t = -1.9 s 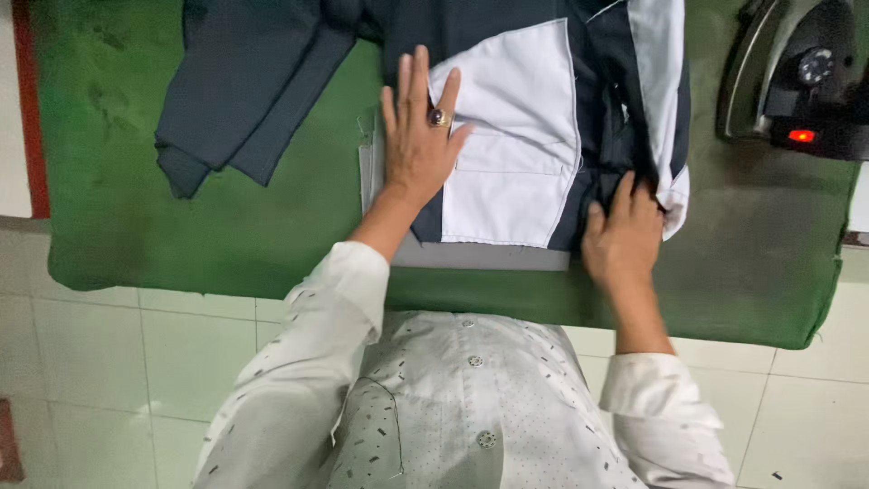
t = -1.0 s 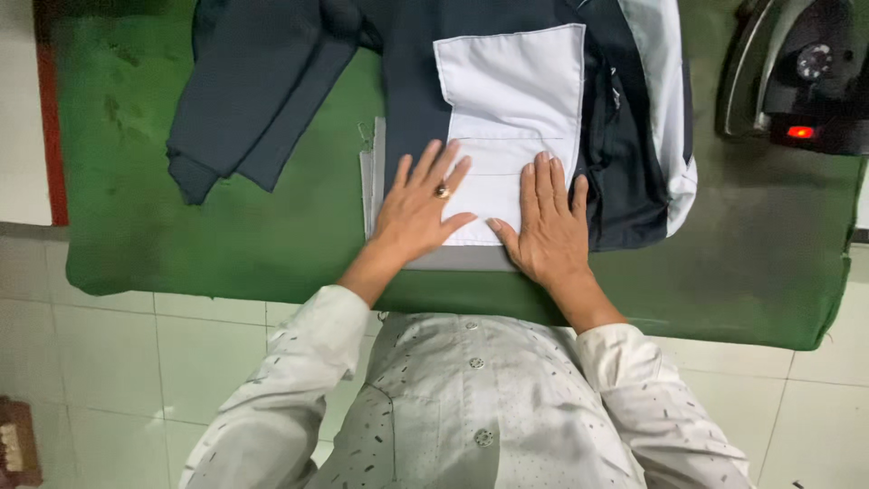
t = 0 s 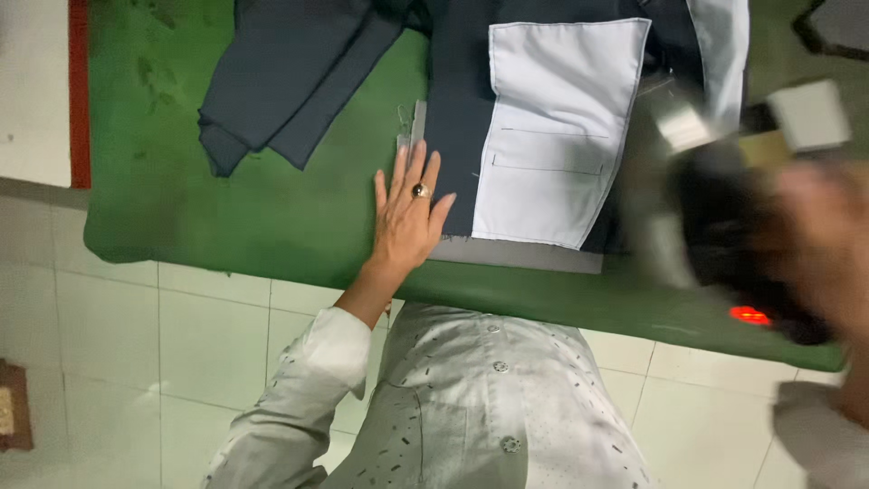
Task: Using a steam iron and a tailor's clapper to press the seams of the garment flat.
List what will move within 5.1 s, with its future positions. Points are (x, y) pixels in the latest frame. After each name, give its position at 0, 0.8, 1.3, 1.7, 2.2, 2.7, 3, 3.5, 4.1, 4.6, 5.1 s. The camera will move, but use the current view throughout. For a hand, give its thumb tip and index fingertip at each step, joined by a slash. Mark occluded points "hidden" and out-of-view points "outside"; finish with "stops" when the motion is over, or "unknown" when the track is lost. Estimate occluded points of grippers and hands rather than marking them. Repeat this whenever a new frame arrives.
black steam iron: (733, 211) (525, 202) (476, 184) (465, 190) (559, 199) (578, 218) (572, 205) (584, 212) (608, 208) (604, 206) (552, 150)
left hand: (455, 206)/(440, 161) (438, 196)/(431, 156) (373, 215)/(361, 185) (381, 198)/(372, 165) (474, 218)/(457, 164) (481, 219)/(462, 168) (492, 211)/(482, 166) (509, 219)/(506, 167) (537, 205)/(544, 153) (517, 194)/(522, 126) (498, 94)/(517, 83)
right hand: (708, 201)/(724, 216) (485, 219)/(533, 227) (448, 215)/(497, 217) (422, 210)/(470, 212) (511, 238)/(555, 238) (556, 225)/(594, 247) (568, 194)/(599, 226) (568, 203)/(596, 237) (630, 179)/(612, 229) (617, 190)/(610, 235) (531, 149)/(560, 181)

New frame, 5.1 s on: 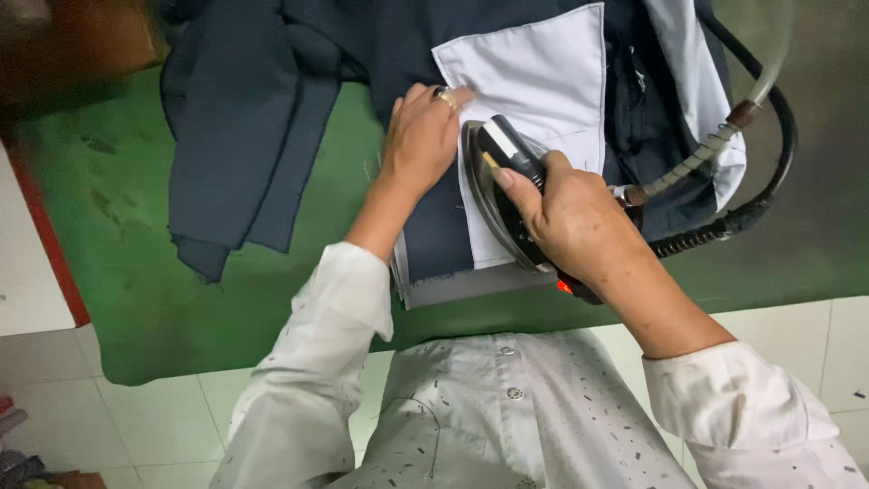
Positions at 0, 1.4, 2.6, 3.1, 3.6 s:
black steam iron: (530, 204) (505, 176) (571, 233) (537, 235) (477, 183)
left hand: (455, 116)/(471, 100) (481, 241)/(443, 191) (486, 244)/(473, 198) (478, 241)/(462, 197) (437, 223)/(424, 187)
right hand: (506, 179)/(545, 196) (473, 137)/(518, 150) (574, 205)/(605, 223) (520, 217)/(561, 232) (443, 151)/(491, 168)

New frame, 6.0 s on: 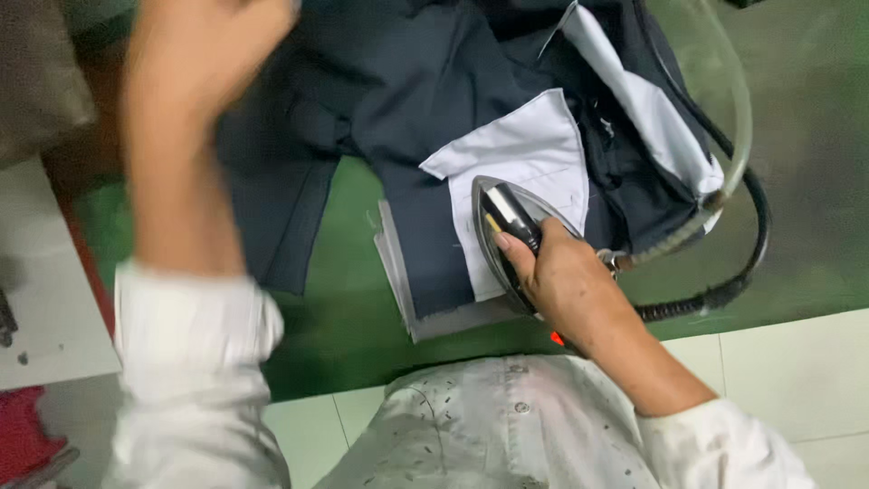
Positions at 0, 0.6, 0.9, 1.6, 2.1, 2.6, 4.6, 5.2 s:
dark navy trousers with white pockets: (455, 122) (455, 122) (455, 122) (455, 122) (455, 122) (455, 122) (455, 122) (432, 172)
black steam iron: (527, 251) (497, 284) (577, 329) (658, 386) (576, 274) (595, 342) (799, 75) (799, 75)
wooden tailor's clapper: hidden (372, 335) (495, 268) (477, 299) (472, 277) (497, 259) (369, 303) (255, 324)
right hand: (506, 244)/(542, 256) (441, 297)/(485, 291) (531, 332)/(571, 333) (637, 346)/(660, 385) (577, 226)/(592, 240) (583, 316)/(606, 329) (861, 112)/(864, 88) (621, 237)/(636, 245)

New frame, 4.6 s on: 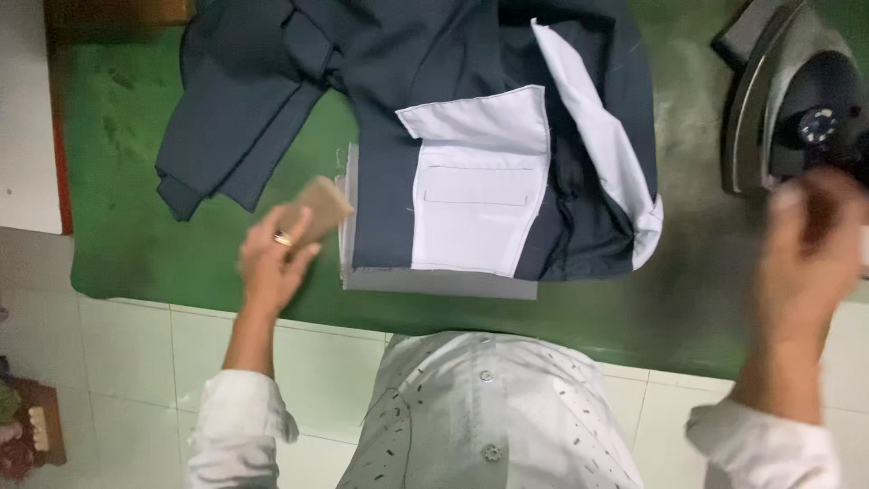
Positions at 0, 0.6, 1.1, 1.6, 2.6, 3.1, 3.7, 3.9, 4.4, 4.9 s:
dark navy trousers with white pockets: (428, 102) (408, 133) (409, 130) (348, 91) (441, 151) (398, 145) (380, 161) (364, 160) (365, 175) (365, 175)
black steam iron: (801, 109) (801, 109) (801, 109) (801, 109) (801, 109) (801, 109) (801, 109) (801, 109) (762, 106) (751, 130)
wooden tailor's clapper: (301, 223) (199, 200) stops
left hand: (319, 251)/(313, 216) (368, 195)/(344, 184) (356, 178)/(360, 190) unknown
right hand: (797, 200)/(809, 180) (568, 254)/(579, 267) (595, 250)/(604, 241) (579, 106)/(593, 107) (610, 186)/(647, 182) (533, 287)/(538, 297) (506, 323)/(523, 337) (509, 305)/(528, 318) (734, 90)/(771, 100) unknown

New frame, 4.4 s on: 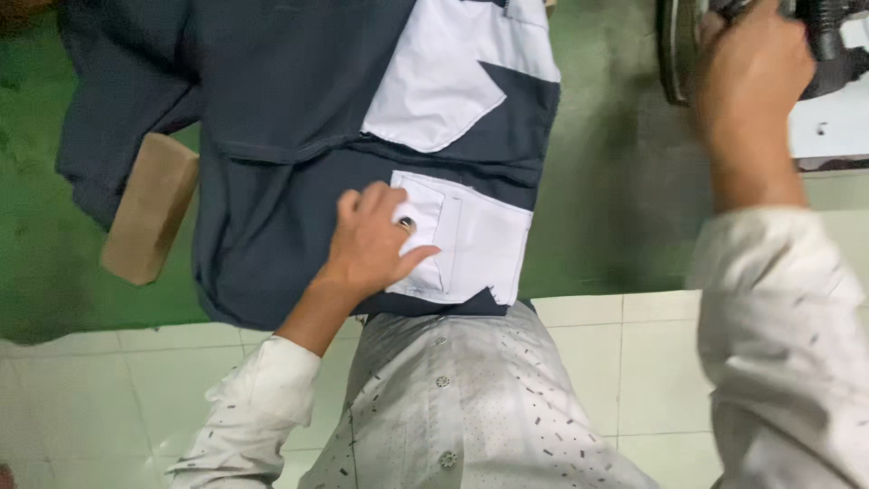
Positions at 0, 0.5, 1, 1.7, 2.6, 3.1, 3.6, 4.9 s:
black steam iron: (747, 41) (740, 66) (734, 91) (734, 91) (734, 91) (683, 195) (528, 256) (552, 274)
left hand: (433, 257)/(409, 241) (446, 253)/(443, 242) (412, 238)/(422, 204) (475, 250)/(482, 205) (489, 256)/(484, 209) (418, 232)/(413, 201) (449, 226)/(443, 185) (445, 236)/(434, 192)

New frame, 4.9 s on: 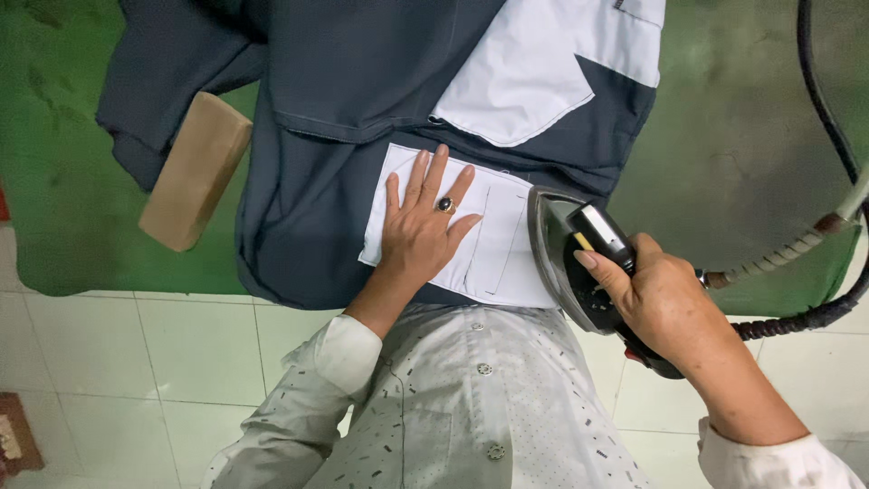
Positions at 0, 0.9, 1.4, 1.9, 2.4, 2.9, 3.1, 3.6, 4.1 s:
dark navy trousers with white pockets: (401, 129) (401, 129) (401, 129) (401, 129) (401, 129) (401, 129) (401, 129) (401, 129) (466, 132)
black steam iron: (597, 269) (564, 241) (639, 284) (762, 199) (804, 65) (788, 64) stops
wooden tailor's clapper: (196, 171) (148, 151) (486, 196) (579, 217) (492, 196) (481, 200) (250, 188) (185, 133) (185, 133)
left hand: (481, 222)/(473, 175) (181, 164)/(126, 134) (490, 236)/(519, 214) (564, 264)/(589, 246) (481, 239)/(507, 217) (499, 223)/(523, 223) (308, 198)/(285, 160) (332, 233)/(320, 231) (423, 251)/(404, 247)
right hand: (588, 262)/(631, 289) (538, 227)/(583, 243) (622, 257)/(648, 292) (807, 146)/(793, 200) outside/(855, 33) (837, 126)/(793, 146) (647, 235)/(647, 232) (556, 224)/(568, 207) (436, 233)/(409, 216)

